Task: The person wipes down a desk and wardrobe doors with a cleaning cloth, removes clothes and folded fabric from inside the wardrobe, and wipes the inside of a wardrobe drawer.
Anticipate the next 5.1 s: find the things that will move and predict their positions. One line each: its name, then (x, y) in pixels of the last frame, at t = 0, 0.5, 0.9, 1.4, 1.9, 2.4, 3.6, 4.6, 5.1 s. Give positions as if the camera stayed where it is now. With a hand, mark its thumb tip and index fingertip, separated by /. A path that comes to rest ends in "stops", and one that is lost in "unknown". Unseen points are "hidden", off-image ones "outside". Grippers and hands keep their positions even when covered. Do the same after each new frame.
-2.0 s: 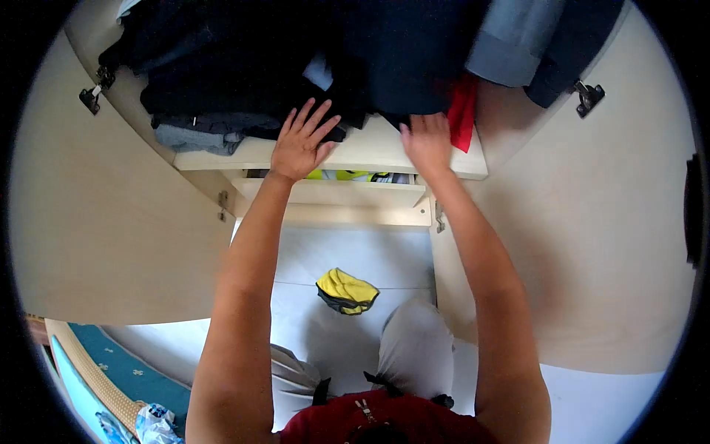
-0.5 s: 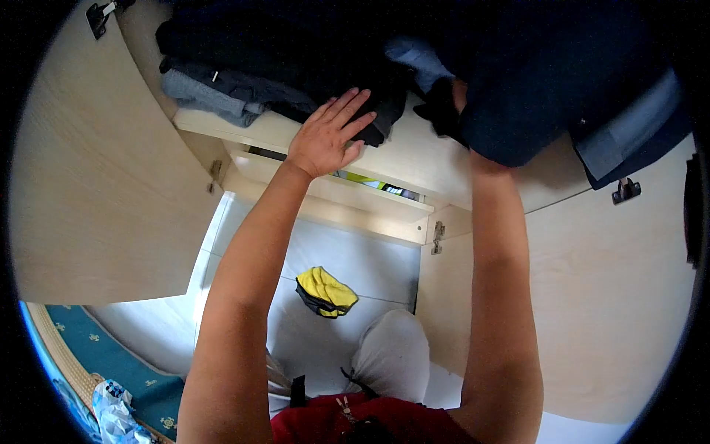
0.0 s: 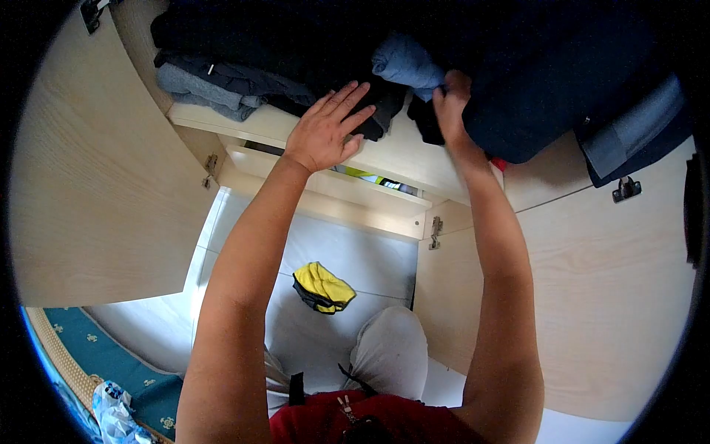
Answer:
rolled blue garment: (406, 64) (418, 43) (420, 43) (407, 80) stops
folded black garment: (427, 118) (444, 108) (450, 105) (455, 98) (461, 95) (443, 114) hidden (459, 123) (459, 123)
navy jacket: (544, 83) (544, 83) (544, 83) (544, 83) (544, 83) (544, 83) (544, 83) (594, 13) (629, 36)
right hand: (444, 86)/(450, 81) (445, 81)/(431, 62) (448, 63)/(437, 45) (429, 116)/(416, 102) (477, 76)/(475, 55) (428, 89)/(430, 62) (386, 177)/(402, 140) (384, 180)/(403, 143) (411, 186)/(424, 145)

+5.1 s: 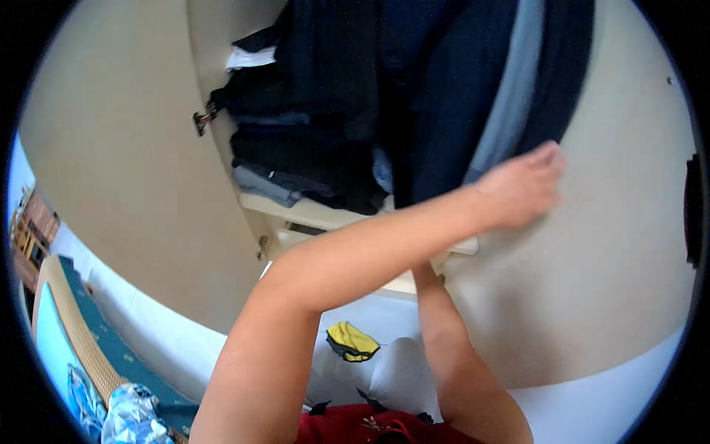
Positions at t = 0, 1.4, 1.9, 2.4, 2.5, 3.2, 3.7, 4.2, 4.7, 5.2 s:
light wooden drawer: (307, 238) (307, 238) (307, 238) (352, 253) (352, 254) (348, 269) (347, 283) (339, 285) stops
neon yellow safety vest: (366, 241) (366, 241) (366, 241) (366, 241) (366, 241) (366, 241) (366, 241) (352, 257) (347, 255) (360, 257)
navy jacket: (449, 100) (339, 68) hidden hidden hidden hidden hidden hidden hidden hidden
grey-blue jacket: (510, 94) (409, 76) (496, 155) stops
left hand: (536, 204)/(545, 194) (368, 129)/(396, 112) (344, 266)/(354, 250) (349, 260)/(347, 241) (349, 261)/(346, 242) (355, 275)/(345, 262) (349, 294)/(342, 283) (355, 262)/(336, 252) (326, 260)/(303, 248) (371, 249)/(353, 240)
right hand: (390, 233)/(399, 210) (380, 236)/(390, 212) (380, 235)/(390, 212) (382, 237)/(386, 210) stops

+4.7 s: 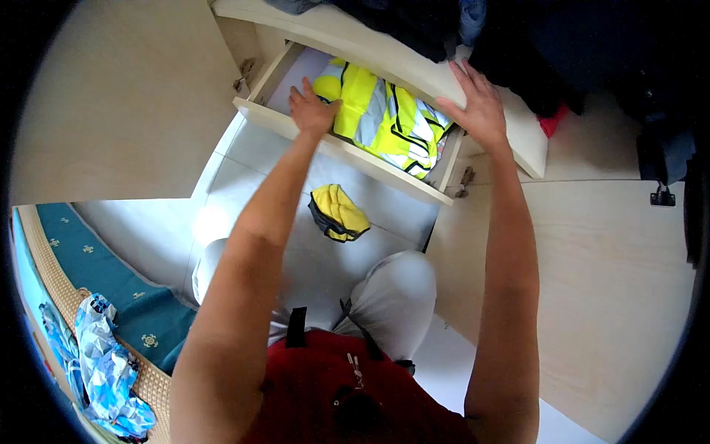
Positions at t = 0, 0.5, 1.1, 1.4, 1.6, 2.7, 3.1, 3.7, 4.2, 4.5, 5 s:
neon yellow safety vest: (380, 114) (408, 126) (396, 120) (383, 118) (383, 118) (383, 118) (383, 118) (383, 118) (383, 118) (354, 133) (357, 123)
folded striped fabric: hidden (331, 85) (331, 85) (331, 85) (329, 80) (338, 78) (332, 90) (325, 105) (285, 148) stops
left hand: (332, 104)/(302, 81) (407, 107)/(381, 84) (358, 104)/(353, 104) (362, 107)/(348, 93) (361, 108)/(346, 83) (352, 80)/(332, 79) (366, 101)/(345, 97) (344, 125)/(339, 120) (301, 172)/(299, 167) (304, 180)/(303, 175) (304, 178)/(303, 174)

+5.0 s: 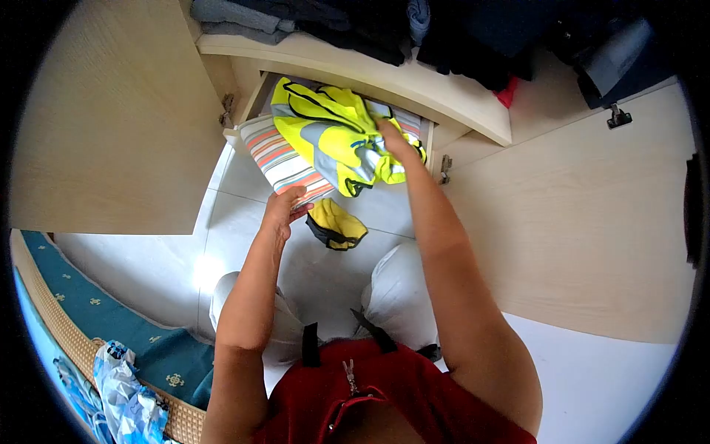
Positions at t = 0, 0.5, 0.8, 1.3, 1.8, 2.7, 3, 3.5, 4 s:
neon yellow safety vest: (338, 133) (334, 141) (333, 143) (338, 134) (337, 134) (357, 118) stops
folded striped fabric: (283, 161) (271, 160) (268, 157) (288, 160) (281, 161) (307, 157) (299, 146) (306, 149) (287, 156)
left hand: (303, 187)/(300, 185) (301, 189)/(304, 187) (299, 183)/(302, 182) (302, 185)/(303, 183) (304, 186)/(305, 182) (321, 189)/(321, 189) (292, 178)/(295, 176) (290, 174)/(291, 174) (252, 181)/(253, 180)
right hand: (367, 127)/(370, 119) (328, 164)/(331, 134) (316, 218)/(307, 159) (341, 158)/(341, 130) (331, 177)/(327, 143) (360, 123)/(353, 113) (367, 116)/(363, 105) (359, 127)/(363, 104) (356, 137)/(367, 120)

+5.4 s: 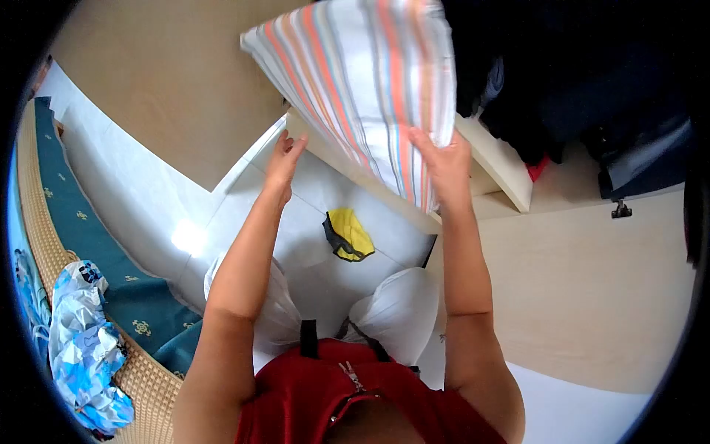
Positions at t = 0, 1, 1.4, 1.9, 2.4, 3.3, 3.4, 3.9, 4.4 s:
folded striped fabric: (372, 94) (381, 162) (391, 169) (384, 163) (368, 168) (362, 172) (364, 171) (364, 188) (363, 188)
left hand: (302, 135)/(288, 134) (322, 160)/(324, 160) (326, 149)/(336, 161) (332, 162)/(338, 162) (318, 158)/(321, 155) (309, 152)/(314, 155) (312, 150)/(320, 153) (334, 167)/(347, 172) (337, 166)/(345, 165)
right hand: (411, 129)/(414, 119) (412, 187)/(409, 184) (436, 198)/(424, 186) (428, 194)/(421, 185) (393, 196)/(394, 193) (416, 187)/(396, 181) (420, 187)/(401, 180) (425, 191)/(407, 181) (420, 190)/(406, 185)

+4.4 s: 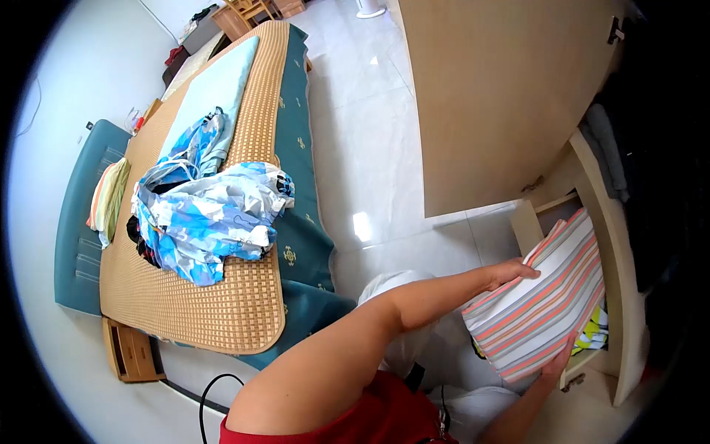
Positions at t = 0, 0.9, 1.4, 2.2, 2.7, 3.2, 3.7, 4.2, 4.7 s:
light wooden drawer: (549, 283) (549, 283) (549, 283) (549, 283) (549, 283) (549, 283) (549, 283) (549, 283) (570, 291)
folded striped fabric: (540, 302) (545, 298) (544, 298) (533, 289) (561, 323) (537, 299) (536, 304) (543, 299) (545, 284)
left hand: (540, 271)/(543, 274) (535, 275)/(538, 286) (539, 275)/(532, 277) (519, 264)/(519, 256) (529, 334)/(555, 319) (527, 269)/(522, 268) (525, 294)/(523, 288) (536, 303)/(537, 296) (533, 277)/(535, 270)
right hand: (573, 333)/(566, 322) (571, 335)/(564, 321) (560, 323)/(564, 317) (541, 319)/(562, 318) (572, 343)/(566, 330) (554, 319)/(548, 321) (553, 324)/(545, 319) (572, 326)/(564, 315) (577, 308)/(576, 307)

